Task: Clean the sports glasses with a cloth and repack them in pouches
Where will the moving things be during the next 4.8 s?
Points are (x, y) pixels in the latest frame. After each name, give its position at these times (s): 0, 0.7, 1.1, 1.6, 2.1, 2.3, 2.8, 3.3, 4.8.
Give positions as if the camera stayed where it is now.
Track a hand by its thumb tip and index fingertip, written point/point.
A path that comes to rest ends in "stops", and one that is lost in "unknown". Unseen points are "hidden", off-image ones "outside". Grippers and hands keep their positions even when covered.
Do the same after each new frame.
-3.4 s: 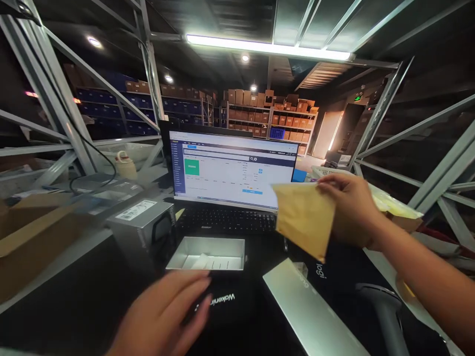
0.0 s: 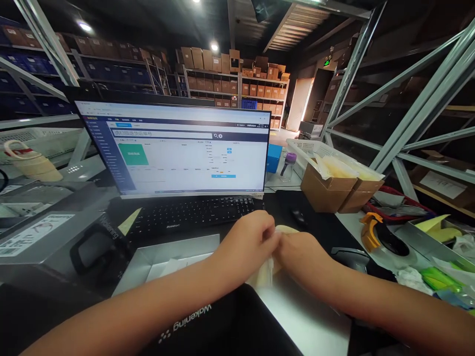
yellow pouch: (269, 259) (274, 267) (270, 265) (264, 258) (252, 241) (253, 241) (253, 240) (271, 229) (298, 167)
small pale pink cloth: hidden hidden hidden hidden (296, 206) (308, 240) hidden hidden (336, 199)
left hand: (275, 233)/(269, 243) (277, 249)/(271, 260) (276, 251)/(267, 260) (269, 237)/(262, 247) (254, 219)/(248, 228) (254, 218)/(249, 226) (260, 238)/(253, 232) (241, 219)/(240, 230) (190, 272)/(189, 247)
right hand: (283, 243)/(279, 252) (289, 264)/(286, 268) (280, 253)/(290, 262) (275, 243)/(281, 247) (308, 197)/(306, 198) (302, 217)/(289, 218) (282, 228)/(285, 225) (316, 208)/(314, 215) (329, 166)/(325, 173)

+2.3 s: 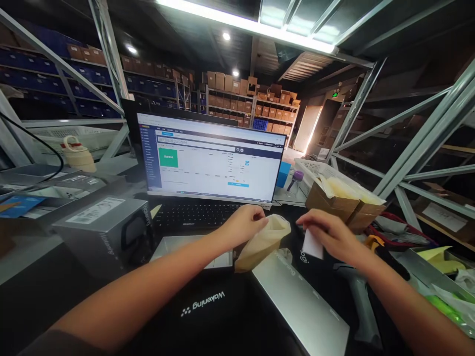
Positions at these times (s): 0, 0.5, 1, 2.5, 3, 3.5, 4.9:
silver product box: (298, 307) (298, 307) (298, 307) (298, 307) (298, 307) (298, 307) (247, 328)
yellow pouch: (262, 244) (262, 243) (280, 234) (306, 184) (344, 172) (339, 187) (339, 187)
small pale pink cloth: (313, 243) hidden hidden (340, 215) (349, 188) (367, 249) hidden
left hand: (268, 220)/(263, 227) (274, 236)/(266, 232) (258, 219)/(255, 229) (213, 257)/(212, 238) unknown
right hand: (310, 223)/(298, 223) (290, 234)/(293, 232) (321, 219)/(320, 224) (334, 184)/(330, 190) (353, 165)/(359, 163) (332, 221)/(333, 216) outside/(289, 263)

